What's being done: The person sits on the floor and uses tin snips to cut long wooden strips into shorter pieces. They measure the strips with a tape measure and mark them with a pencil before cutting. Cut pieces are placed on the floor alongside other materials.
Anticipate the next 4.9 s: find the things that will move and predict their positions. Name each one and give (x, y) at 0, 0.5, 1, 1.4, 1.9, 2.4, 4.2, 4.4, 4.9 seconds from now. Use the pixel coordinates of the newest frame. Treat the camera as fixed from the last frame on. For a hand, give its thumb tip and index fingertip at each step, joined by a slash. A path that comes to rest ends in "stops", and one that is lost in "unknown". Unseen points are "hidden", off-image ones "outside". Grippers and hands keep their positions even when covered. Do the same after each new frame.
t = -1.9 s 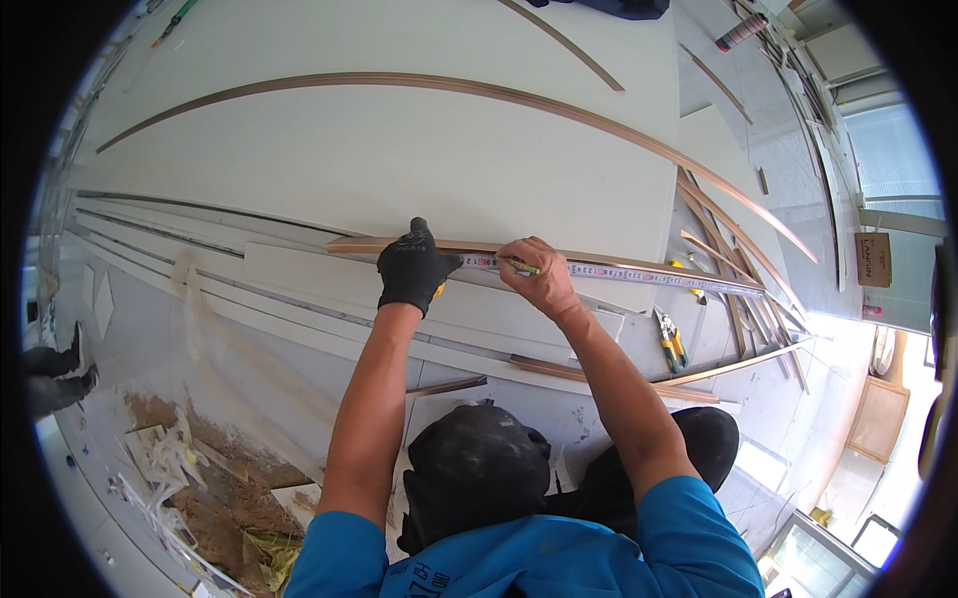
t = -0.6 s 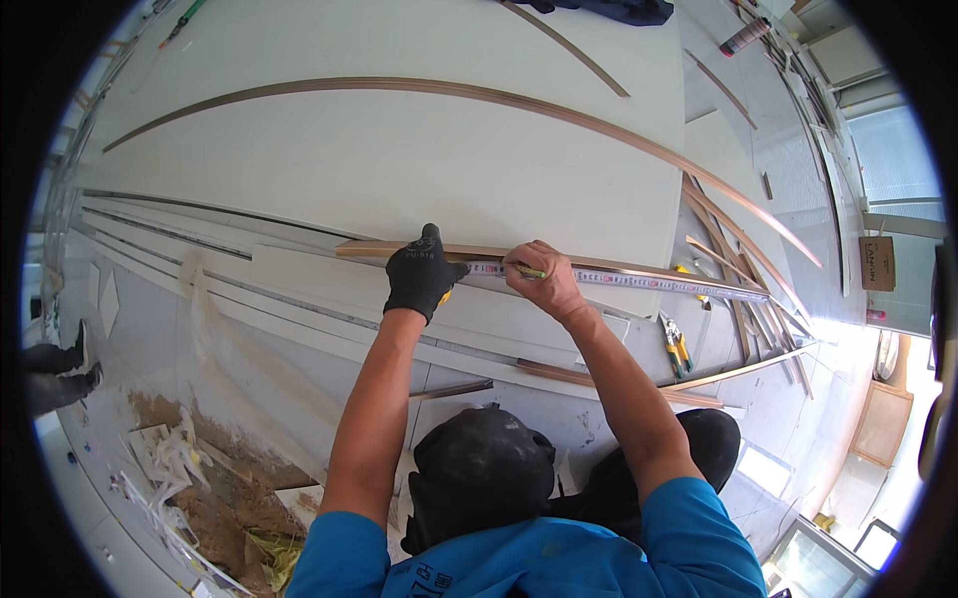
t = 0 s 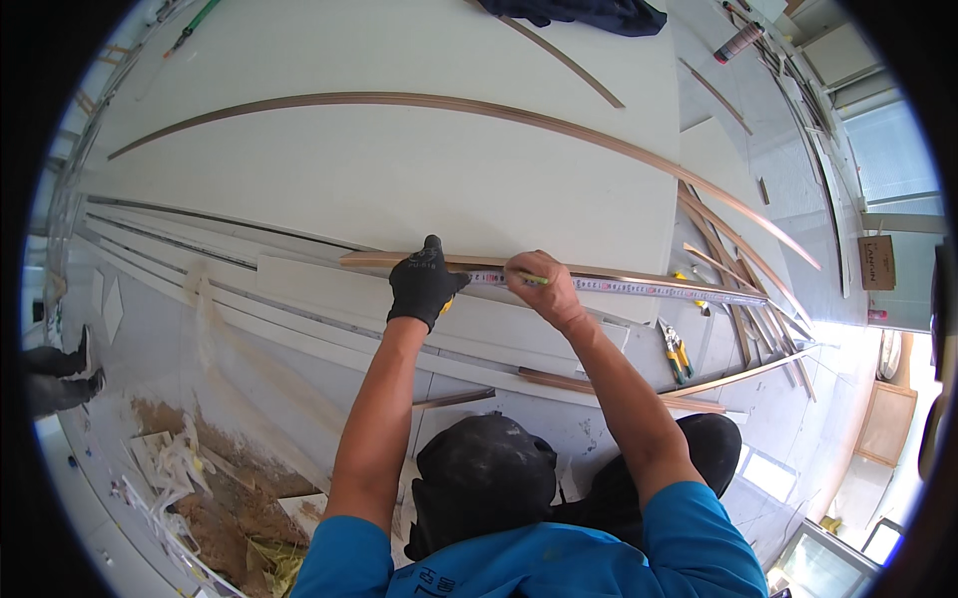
yellow tape measure: (445, 299) (440, 296) (438, 295) (441, 297) (442, 299) (442, 299) (510, 330) (430, 226) (393, 206)
yellow-green pencil: (530, 277) (633, 241) (632, 276) (532, 278) (526, 278) (530, 275) (730, 328) (686, 330) (564, 181)
left hand: (466, 280)/(434, 258) (464, 276)/(434, 255) (459, 275)/(430, 252) (463, 275)/(433, 255) (464, 277)/(434, 257) (464, 277)/(435, 257) (539, 307)/(540, 308) (444, 182)/(446, 195) (441, 275)/(449, 239)
right hand: (516, 270)/(515, 263) (613, 242)/(612, 240) (603, 272)/(602, 264) (514, 277)/(513, 268) (512, 276)/(510, 269) (515, 273)/(512, 265) (694, 315)/(691, 312) (663, 327)/(663, 320) (627, 257)/(628, 236)

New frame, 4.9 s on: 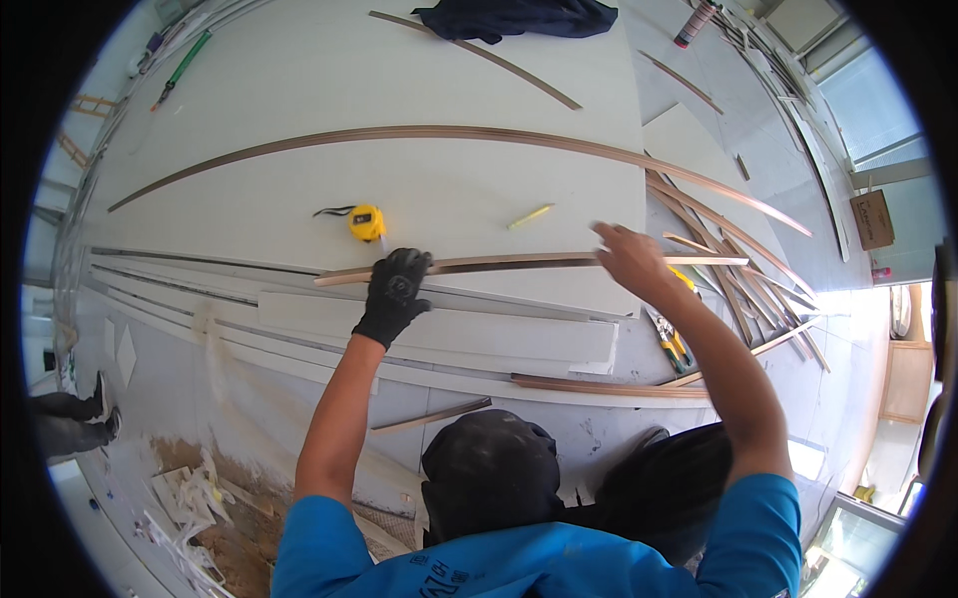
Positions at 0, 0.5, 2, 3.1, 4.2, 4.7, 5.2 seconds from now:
tin snips with yellow-green handles: (669, 342) (664, 333) (730, 341) (700, 378) (703, 367) (698, 370) (692, 367)
long copper-brown trim strip: (569, 260) (600, 260) (763, 299) (765, 317) (773, 325) (770, 329) (789, 332)
left hand: (427, 294)/(428, 259) (448, 285)/(449, 278) (665, 357)/(655, 341) (685, 333)/(686, 308) (692, 339)/(703, 312) (683, 340)/(700, 312) (670, 336)/(690, 309)
right hand: (602, 253)/(601, 233) (655, 350)/(682, 323) (704, 369)/(686, 346) (688, 409)/(678, 394) (689, 389)/(685, 379) (680, 393)/(675, 383) (673, 385)/(666, 376)

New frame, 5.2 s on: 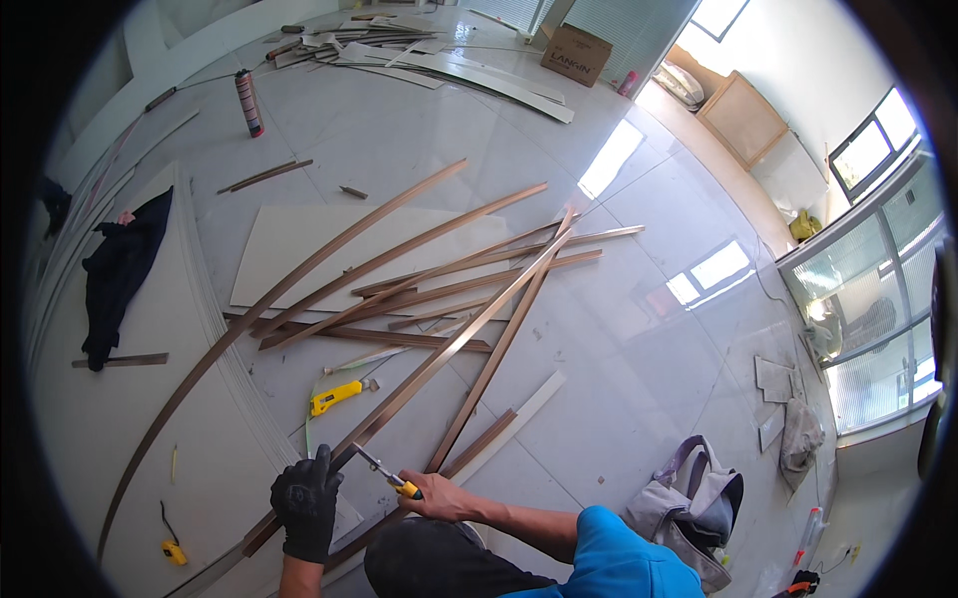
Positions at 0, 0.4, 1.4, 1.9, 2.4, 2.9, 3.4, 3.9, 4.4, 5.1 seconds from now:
tin snips with yellow-green handles: (392, 477) (390, 478) (400, 475) (400, 474) (390, 479) (383, 469) (426, 440) (434, 410) (321, 404) (283, 447)
long copper-brown trim strip: (449, 348) (449, 348) (419, 380) (419, 378) (404, 319) (350, 303) (132, 384) (211, 439) (177, 449) (121, 457)
left hand: (338, 481)/(323, 451) (334, 487)/(319, 456) (340, 482)/(324, 450) (340, 480)/(323, 450) (358, 454)/(347, 453) (340, 448)/(337, 430) (217, 436)/(213, 413) (235, 447)/(236, 425) (253, 459)/(259, 437) (174, 444)/(173, 418)
right hand: (400, 499)/(401, 486) (400, 503)/(398, 488) (405, 496)/(407, 482) (401, 493)/(410, 483) (406, 492)/(398, 470) (400, 477)/(391, 456) (419, 456)/(422, 453) (430, 412)/(418, 410) (307, 427)/(292, 411) (302, 468)/(270, 436)

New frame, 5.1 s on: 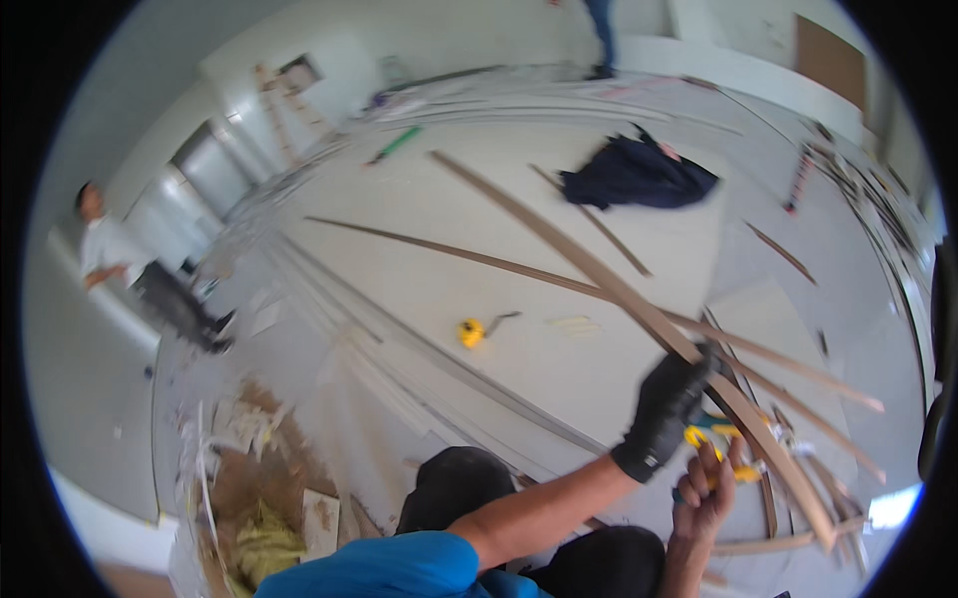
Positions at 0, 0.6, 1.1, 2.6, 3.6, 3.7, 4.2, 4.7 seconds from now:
tin snips with yellow-green handles: (733, 446) (701, 498) (671, 475) (655, 463) (675, 513) (675, 514) (659, 503) (654, 482)
long copper-brown trim strip: (629, 299) (606, 339) (621, 353) (593, 336) (585, 337) (587, 335) (576, 335) (584, 343)
left hand: (701, 362)/(708, 348) (654, 358)/(654, 359) (674, 394)/(671, 394) (657, 386)/(651, 389) (640, 375)/(635, 376) (642, 376)/(636, 377) (634, 375)/(627, 376) (643, 380)/(637, 382)
right hand: (728, 467)/(731, 431) (672, 521)/(688, 490) (653, 505)/(678, 471) (639, 495)/(653, 468) (654, 550)/(652, 519) (653, 551)/(651, 520) (647, 524)/(662, 504) (643, 513)/(659, 480)

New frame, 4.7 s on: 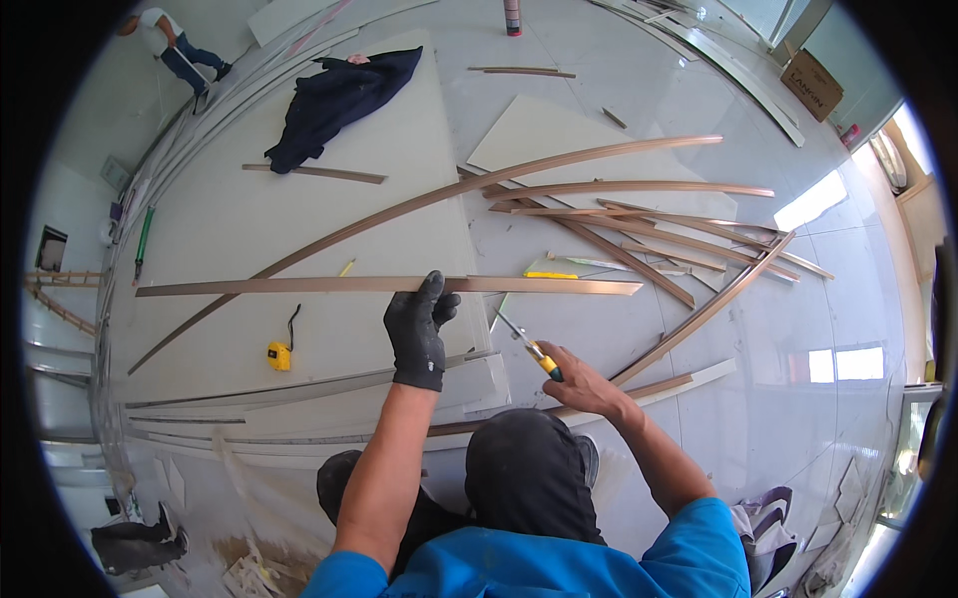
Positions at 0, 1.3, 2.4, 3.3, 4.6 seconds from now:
tin snips with yellow-green handles: (536, 351) (508, 336) (508, 335) (510, 334) (515, 340)
long copper-brown trim strip: (352, 284) (335, 280) (328, 282) (325, 279) (298, 271)
right hand: (549, 386)/(540, 344) (516, 369)/(517, 344) (515, 367)/(517, 353) (517, 368)/(520, 353) (515, 365)/(527, 352)

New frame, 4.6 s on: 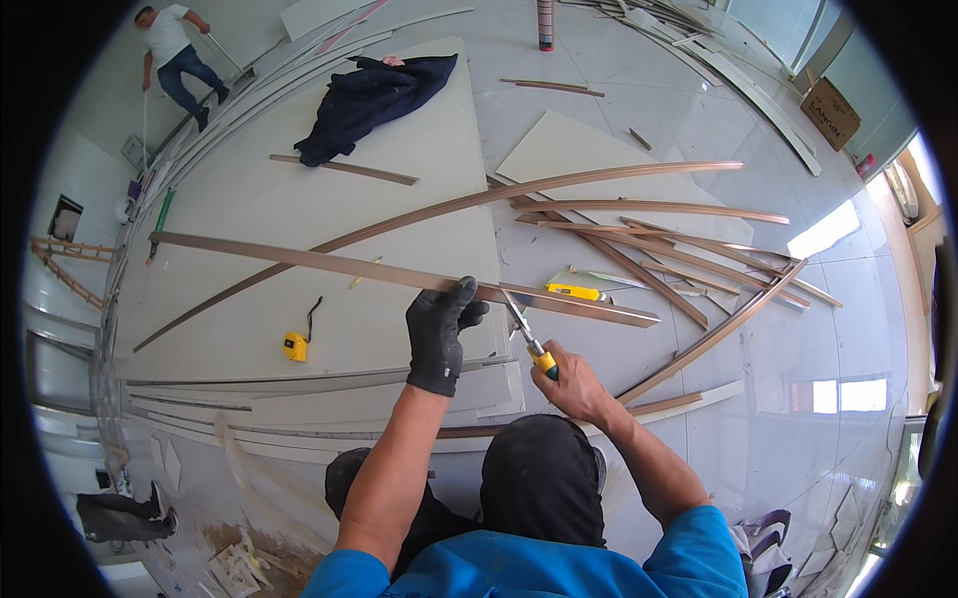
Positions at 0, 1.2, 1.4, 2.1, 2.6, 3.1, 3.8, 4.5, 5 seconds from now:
yellow tape measure: (295, 347) (295, 347) (295, 347) (295, 347) (309, 341) (351, 295) (342, 308) stops
tin snips with yellow-green handles: (536, 347) (570, 361) (575, 354) (470, 339) (605, 339) (624, 383) (432, 273) (647, 431) (635, 443)
long copper-brown trim strip: (329, 263) (337, 204) (298, 215) (484, 303) (592, 321) (602, 366) (451, 259) (308, 270) (351, 246)
short copper-brown strip offcut: (581, 309) (569, 266) stops
left hand: (469, 282)/(468, 284) (399, 334)/(394, 338) (369, 370)/(361, 376) (390, 409)/(385, 405) (325, 346)/(314, 333) (370, 300)/(365, 281) (367, 286)/(380, 280) (271, 330)/(267, 326) (314, 328)/(310, 320)
right hand: (535, 371)/(546, 360) (577, 377)/(590, 367) (578, 370)/(591, 362) (508, 321)/(500, 311) (624, 361)/(629, 333) (626, 403)/(641, 385) (451, 296)/(470, 269) (641, 449)/(661, 444) (681, 345)/(698, 334)

